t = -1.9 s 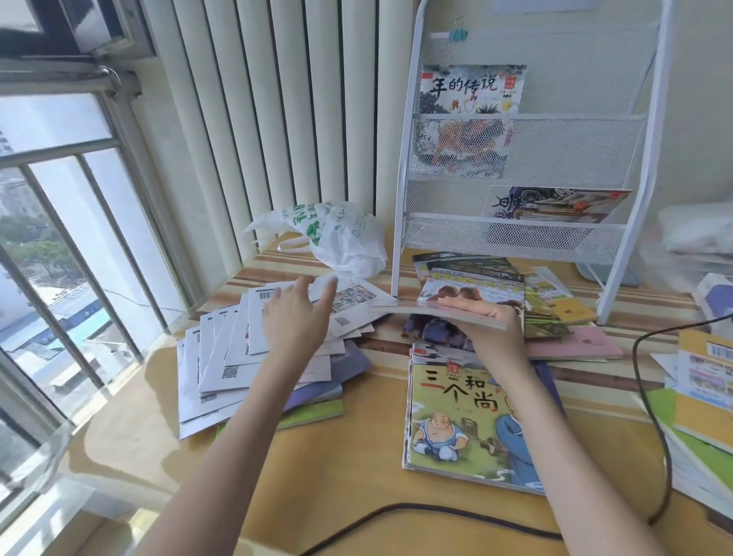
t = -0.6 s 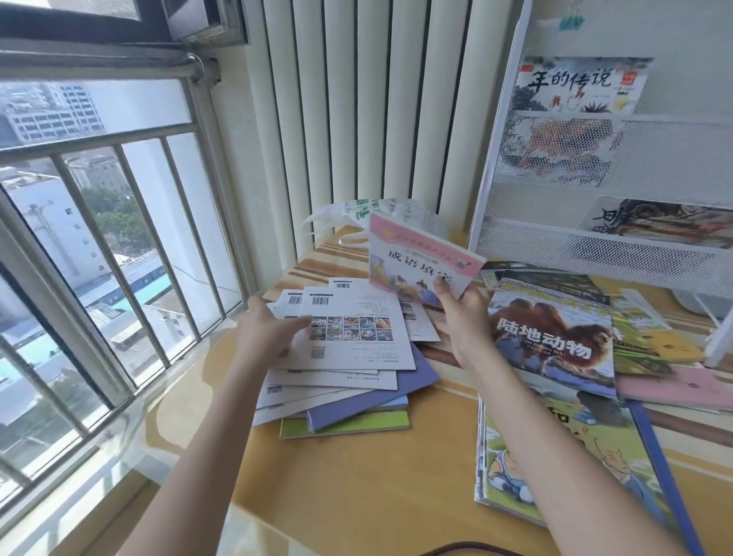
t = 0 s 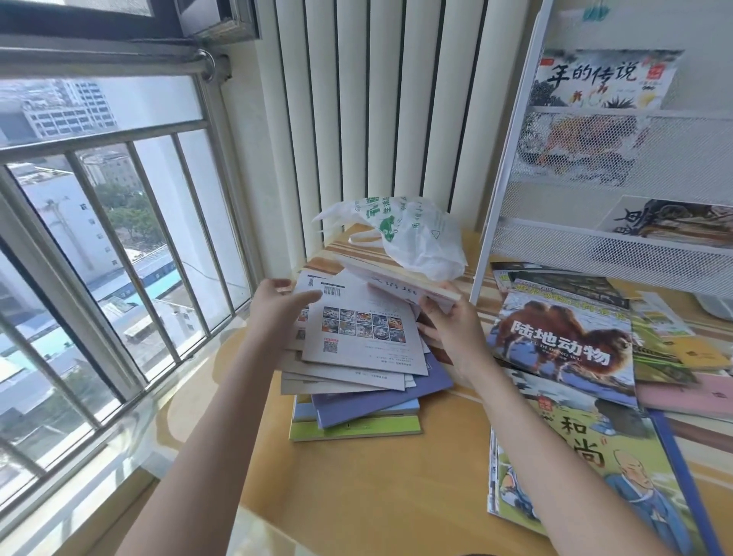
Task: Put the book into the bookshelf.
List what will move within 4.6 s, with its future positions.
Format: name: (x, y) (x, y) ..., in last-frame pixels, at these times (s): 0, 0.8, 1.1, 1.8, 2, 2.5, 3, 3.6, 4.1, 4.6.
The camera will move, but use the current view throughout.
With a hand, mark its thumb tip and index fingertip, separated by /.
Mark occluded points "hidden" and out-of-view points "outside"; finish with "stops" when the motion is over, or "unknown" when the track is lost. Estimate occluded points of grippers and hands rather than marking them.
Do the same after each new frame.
pink idiom book: (399, 282) (393, 300) (389, 327) (369, 350) stops
bunch of picture books with red-robed woman cover: (357, 327) (322, 289) (268, 273) (332, 288) (340, 311) (422, 196) (405, 266) (397, 284) (386, 298) (487, 308)
left hand: (323, 289)/(294, 282) (296, 267)/(274, 256) (247, 245)/(225, 229) (297, 264)/(294, 267) (303, 294)/(309, 304) (308, 216)/(326, 211) (353, 282)/(350, 252) (327, 218)/(334, 240) (357, 252)/(356, 276) (487, 300)/(435, 326)
right hand: (416, 294)/(421, 294) (414, 319)/(414, 311) (420, 341)/(406, 331) (378, 254)/(368, 213) (383, 262)/(365, 262) (421, 227)/(449, 211) (454, 216)/(473, 202) (453, 214)/(434, 221) (429, 242)/(421, 249) (520, 302)/(559, 282)

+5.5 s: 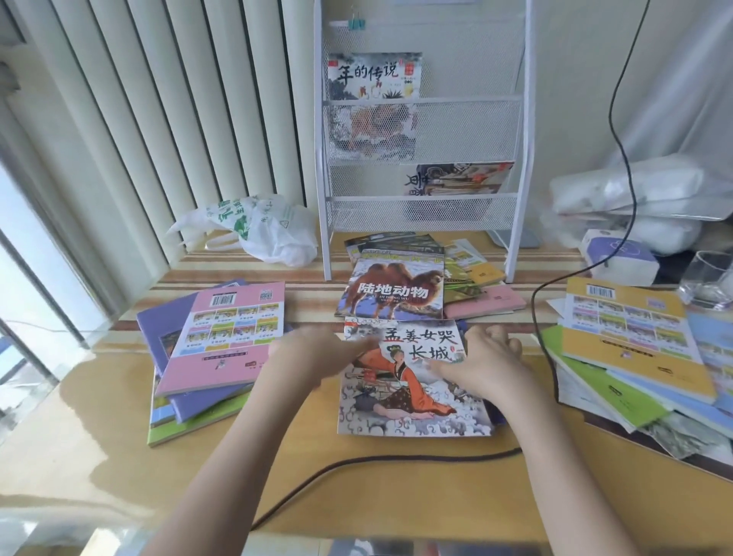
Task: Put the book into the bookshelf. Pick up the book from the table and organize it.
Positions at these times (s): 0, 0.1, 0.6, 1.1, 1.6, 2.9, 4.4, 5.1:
bunch of animal books with camel cover: (393, 287) (393, 287) (399, 272) (392, 255) (399, 240) (384, 228) (382, 234) (382, 237)
yellow and pink books: (479, 287) (479, 287) (479, 287) (479, 287) (479, 287) (450, 267) (440, 255) (443, 244)
left hand: (379, 333)/(327, 368) (370, 290)/(329, 322) (385, 294)/(356, 285) (370, 272)/(356, 267) (394, 248)/(396, 241) (386, 250)/(382, 231) (397, 261)/(396, 243) (396, 265)/(392, 245)
right hand: (420, 355)/(471, 325) (430, 329)/(471, 311) (445, 259)/(462, 268) (431, 258)/(443, 259) (445, 241)/(436, 251) (430, 307)/(429, 263) (477, 259)/(471, 252) (455, 272)/(484, 274)

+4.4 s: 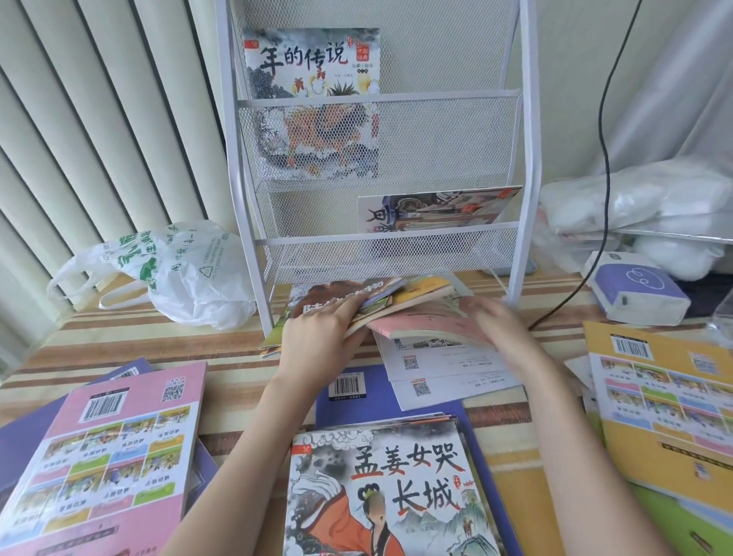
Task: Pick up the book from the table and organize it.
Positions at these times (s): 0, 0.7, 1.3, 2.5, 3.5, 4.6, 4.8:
bunch of animal books with camel cover: (338, 300) (333, 307) (334, 308) (298, 329) hidden hidden hidden
yellow and pink books: (421, 310) (425, 300) (429, 303) (424, 307) (448, 435) stops
bunch of picture books with monkey cover: (444, 369) (424, 366) (395, 365) (409, 333) (442, 320) (418, 376) (412, 381)
left hand: (364, 323)/(361, 294) (363, 325)/(356, 298) (361, 328)/(358, 296) (361, 339)/(359, 303) (331, 386)/(370, 363) (281, 385)/(284, 377) (285, 383)/(282, 385)
right hand: (468, 306)/(458, 293) (440, 321)/(476, 319) (439, 306)/(440, 306) (402, 366)/(366, 338) (508, 319)/(501, 303) (519, 365)/(538, 334) (489, 374)/(519, 313)

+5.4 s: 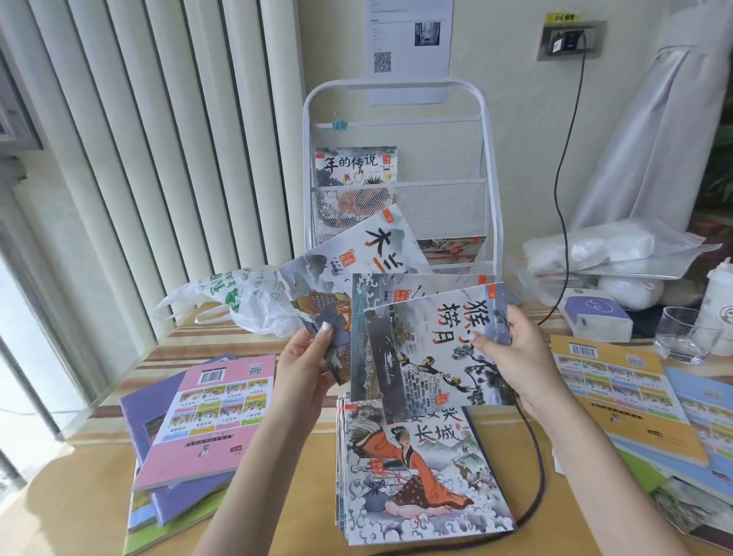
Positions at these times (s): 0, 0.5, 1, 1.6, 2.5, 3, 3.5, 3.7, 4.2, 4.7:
bunch of picture books with monkey cover: (415, 338) (425, 339) (423, 334) (404, 365) (417, 460) (415, 464) (417, 423) (415, 370) (401, 383) (402, 375)
left hand: (332, 327)/(343, 322) (361, 343)/(378, 346) (365, 357)/(385, 360) (391, 366)/(375, 366) (370, 411)/(329, 393) (368, 394)/(364, 407) (398, 365)/(362, 336) (393, 330)/(351, 293) (351, 315)/(356, 310) (375, 371)/(368, 364)
right hand: (464, 332)/(477, 300) (458, 323)/(481, 282) (458, 308)/(459, 277) (419, 304)/(437, 249) (438, 390)/(461, 382) (428, 414)/(442, 372) (438, 377)/(459, 336) (439, 347)/(460, 301) (440, 309)/(433, 317) (430, 350)/(436, 342)

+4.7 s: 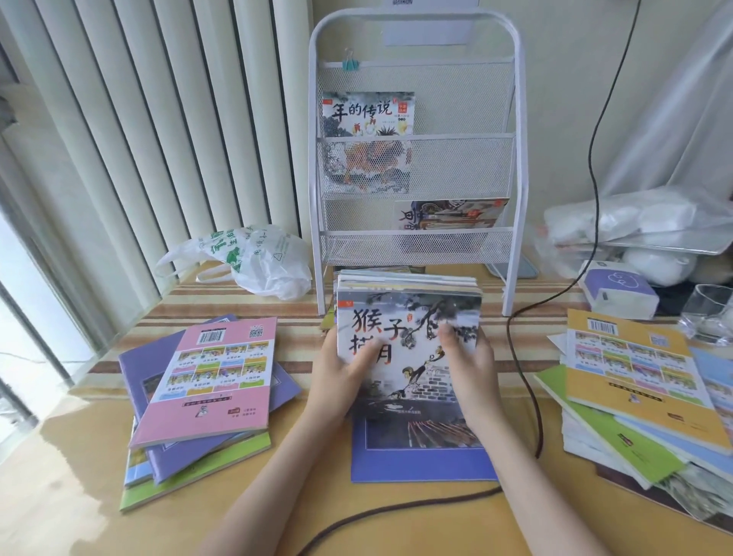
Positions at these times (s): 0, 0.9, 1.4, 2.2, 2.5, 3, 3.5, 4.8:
pink idiom book: (211, 375) (211, 375) (211, 375) (185, 363) (223, 337) (202, 338) (216, 379) hidden
bunch of picture books with monkey cover: (408, 344) (367, 401) (374, 402) (380, 406) (380, 406) (380, 406) (387, 417) (391, 360)
bunch of idiom books with green cover and orange back: (638, 369) (638, 369) (638, 369) (638, 369) (638, 369) (638, 369) (638, 369) (654, 355)
left hand: (380, 339)/(372, 331) (339, 367)/(299, 369) (339, 363)/(306, 392) (221, 355)/(220, 358) (197, 343)/(206, 344) (225, 349)/(232, 355) (417, 365)/(405, 349) (614, 415)/(629, 372)
right hand: (440, 320)/(446, 311) (395, 354)/(422, 335) (399, 354)/(424, 334) (404, 358)/(427, 342) (404, 357)/(427, 342) (404, 358)/(427, 342) (428, 353)/(439, 386) (727, 396)/(726, 371)

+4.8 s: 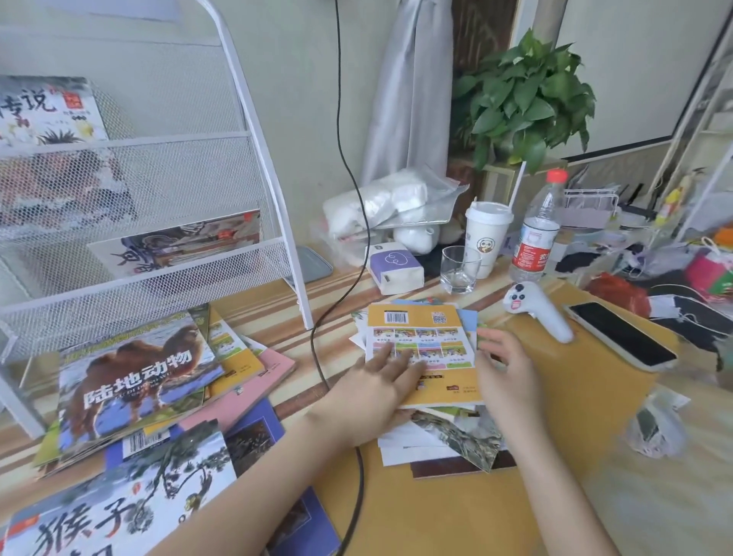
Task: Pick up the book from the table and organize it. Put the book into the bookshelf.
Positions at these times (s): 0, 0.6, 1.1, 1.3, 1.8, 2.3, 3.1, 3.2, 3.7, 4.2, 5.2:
bunch of idiom books with green cover and orange back: (421, 353) (444, 297) (456, 314) (468, 310) (530, 266) (550, 265) (473, 310) (474, 311) (505, 308) (524, 321) (482, 370)
thin white booklet with thumbnail grid: hidden hidden hidden (383, 319) (384, 290) (363, 351) (396, 397) (396, 397) (396, 397) (398, 388) (394, 429)
left hand: (415, 402)/(418, 352) (402, 262)/(383, 240) (401, 295)/(407, 289) (397, 334)/(396, 302) (340, 288)/(346, 282) (324, 334)/(305, 323) (425, 208)/(435, 234) (434, 218)/(437, 245) (429, 354)/(411, 299) (413, 430)/(417, 352) (384, 357)/(369, 341)
right hand: (480, 349)/(474, 329) (445, 295)/(449, 274) (471, 280)/(471, 263) (483, 284)/(485, 268) (564, 256)/(552, 242) (586, 252)/(583, 237) (512, 212)/(493, 229) (512, 223)/(494, 227) (506, 276)/(519, 264) (542, 288)/(549, 289) (475, 319)/(487, 327)

